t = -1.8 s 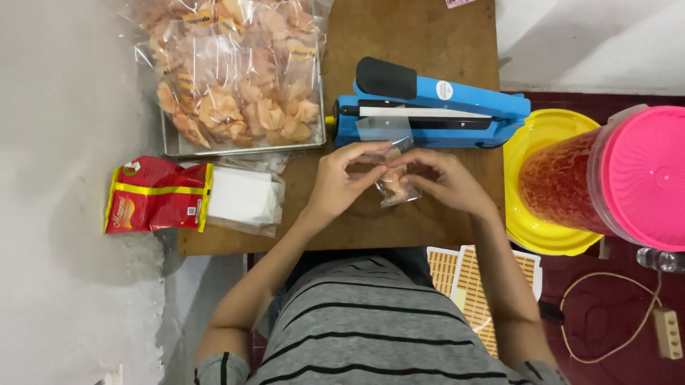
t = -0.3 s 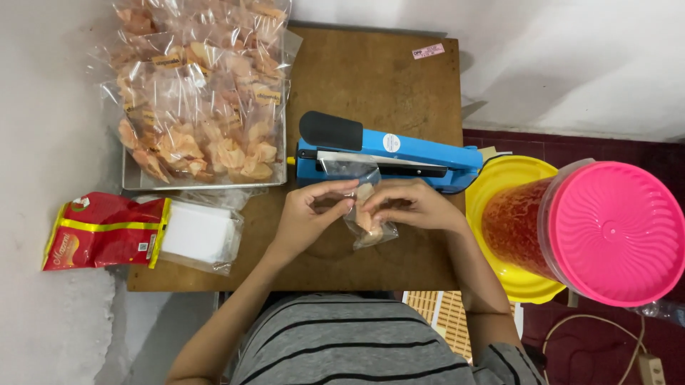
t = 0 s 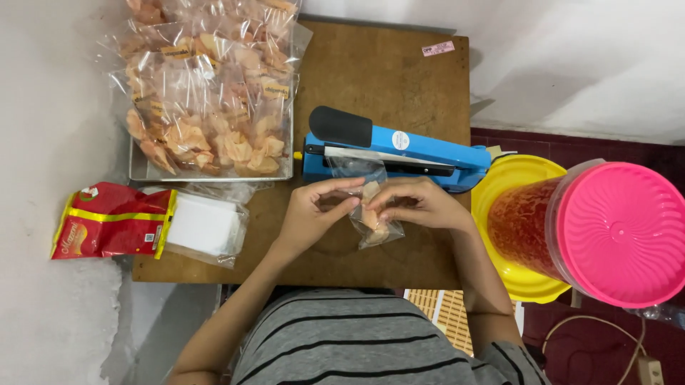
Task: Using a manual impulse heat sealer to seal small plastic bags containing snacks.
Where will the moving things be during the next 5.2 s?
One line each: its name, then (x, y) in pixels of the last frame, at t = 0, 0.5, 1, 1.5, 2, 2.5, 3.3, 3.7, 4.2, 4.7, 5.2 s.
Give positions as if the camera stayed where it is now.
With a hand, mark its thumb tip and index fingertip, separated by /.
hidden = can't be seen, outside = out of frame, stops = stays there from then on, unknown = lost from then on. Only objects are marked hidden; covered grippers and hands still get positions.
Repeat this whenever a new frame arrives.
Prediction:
small clear bag of snack chips: (370, 207) (363, 204) (361, 204) (368, 198) (377, 187) (374, 184) stops
left hand: (360, 200)/(362, 177) (350, 194)/(351, 175) (330, 192)/(335, 180) (328, 140)/(336, 130) (327, 137)/(337, 124) (322, 144)/(329, 131) (320, 142)/(329, 133) (318, 144)/(326, 136) (319, 144)/(326, 134) (318, 141)/(327, 133) (323, 138)/(338, 121)
right hand: (377, 218)/(367, 211) (369, 212)/(361, 200) (364, 214)/(365, 190) (369, 204)/(368, 183) (381, 195)/(378, 180) stops

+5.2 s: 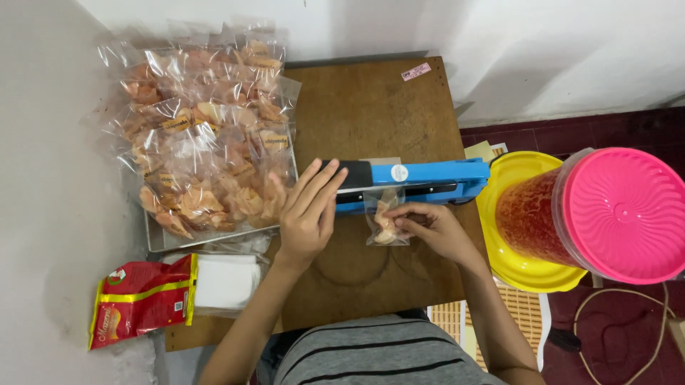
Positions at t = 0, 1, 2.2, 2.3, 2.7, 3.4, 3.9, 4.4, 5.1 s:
small clear bag of snack chips: (385, 212) (376, 230) (366, 268) (366, 269) (361, 274) (358, 279) (355, 275) (347, 256) (334, 255)
left hand: (334, 189)/(346, 172) (336, 243)/(323, 218) (354, 282)/(347, 243) (353, 283)/(345, 244) (353, 286)/(349, 249) (358, 291)/(355, 256) (352, 288)/(345, 254) (337, 262)/(336, 243) (327, 264)/(317, 240)
right hand: (394, 221)/(384, 213) (387, 239)/(376, 243) (372, 252)/(375, 247) (372, 253)/(373, 250) (359, 261)/(361, 256) (342, 272)/(349, 265) (338, 275)/(347, 265) (350, 260)/(350, 251) (341, 257)/(346, 253)

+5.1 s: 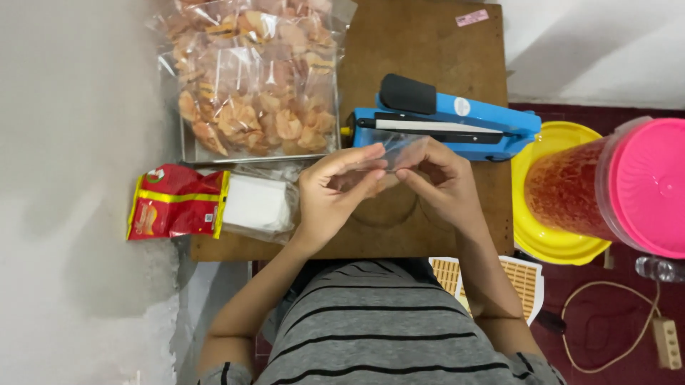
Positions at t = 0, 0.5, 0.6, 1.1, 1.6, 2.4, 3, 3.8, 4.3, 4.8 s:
small clear bag of snack chips: (390, 166) (348, 162) (341, 160) (334, 147) (347, 153) (333, 152) (298, 150) (225, 95) (200, 105) (190, 99)
left hand: (385, 171)/(380, 144) (329, 161)/(328, 137) (312, 155)/(315, 132) (313, 146)/(301, 113) (334, 155)/(324, 124) (320, 155)/(307, 125) (263, 149)/(251, 122) (137, 127)/(99, 95) (202, 122)/(151, 97) (215, 126)/(164, 116)
right hand: (393, 172)/(398, 169) (356, 161)/(356, 156) (349, 156)/(349, 155) (343, 141)/(344, 134) (354, 153)/(362, 143) (330, 160)/(331, 148) (303, 154)/(304, 146) (208, 107)/(205, 92) (189, 116)/(181, 101) (185, 90)/(148, 48)

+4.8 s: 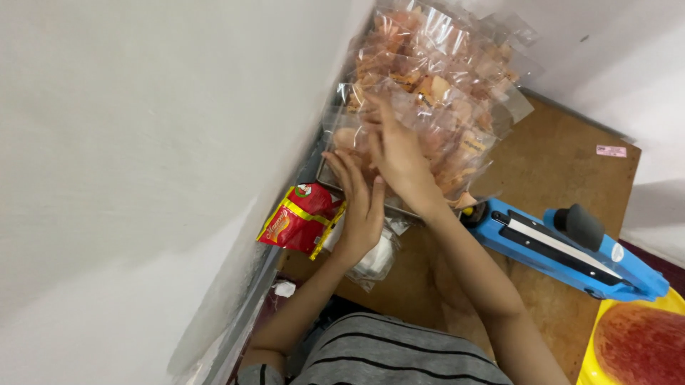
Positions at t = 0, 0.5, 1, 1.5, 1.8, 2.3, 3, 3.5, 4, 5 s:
small clear bag of snack chips: hidden hidden hidden (443, 165) (463, 168) (445, 245) (550, 320) (605, 320) (598, 308) (606, 311)
left hand: (381, 177)/(337, 147) (389, 185)/(339, 144) (403, 186)/(376, 140) (405, 189)/(391, 146) (403, 188)/(387, 145) (445, 231)/(452, 229) (569, 300)/(572, 323) (643, 302)/(624, 337) (613, 298)/(617, 288) (620, 341)/(646, 304)
right hand: (370, 136)/(364, 93) (368, 157)/(364, 120) (428, 151)/(440, 110) (418, 158)/(413, 148) (433, 164)/(434, 150) (481, 222)/(507, 188) (564, 307)/(604, 273) (629, 308)/(670, 303) (606, 314)/(619, 303) (640, 314)/(639, 334)

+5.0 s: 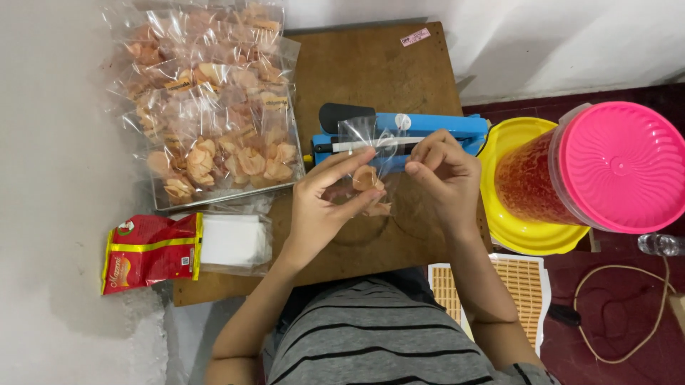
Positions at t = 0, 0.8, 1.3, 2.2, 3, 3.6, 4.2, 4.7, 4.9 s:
small clear bag of snack chips: (368, 174) (333, 172) (346, 180) (391, 157) (388, 155) stops
left hand: (383, 192)/(372, 150) (351, 192)/(324, 145) (352, 187)/(334, 151) (336, 117)/(346, 100) (328, 128)/(337, 112) (325, 127)/(334, 115) (323, 129)/(333, 117) stops
right hand: (403, 160)/(416, 176) (340, 216)/(330, 173) (344, 195)/(337, 162) (392, 173)/(389, 152) (388, 172)/(387, 152) stops

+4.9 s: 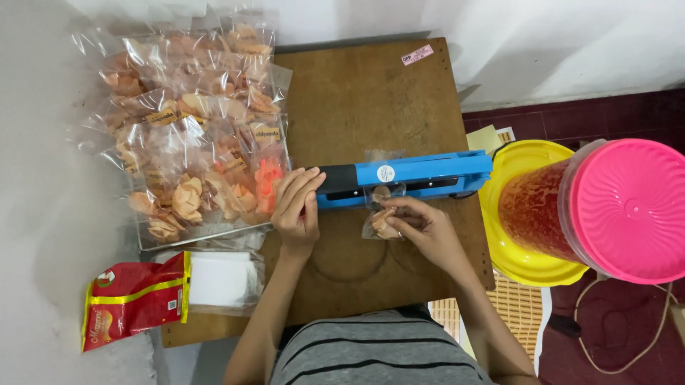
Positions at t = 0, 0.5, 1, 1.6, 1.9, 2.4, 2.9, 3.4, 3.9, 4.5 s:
small clear bag of snack chips: (383, 202) (384, 202) (383, 203) (382, 215) (363, 227) (322, 260) (327, 291) (307, 308) (256, 292) (177, 247)
left hand: (312, 189)/(325, 174) (313, 189)/(325, 175) (313, 190)/(325, 175) (305, 214)/(314, 179) (302, 234)/(298, 225) (324, 273)/(306, 244) (327, 304)/(309, 279) (312, 320)/(296, 302) (243, 294)/(238, 286) (153, 252)/(152, 251)
right hand: (386, 220)/(382, 198) (385, 221)/(382, 198) (385, 221)/(382, 198) (379, 240)/(383, 206) (365, 257)/(363, 230) (337, 294)/(327, 287) (345, 277)/(350, 273) (317, 294)/(323, 288) (258, 287)/(261, 272) (203, 221)/(194, 208)

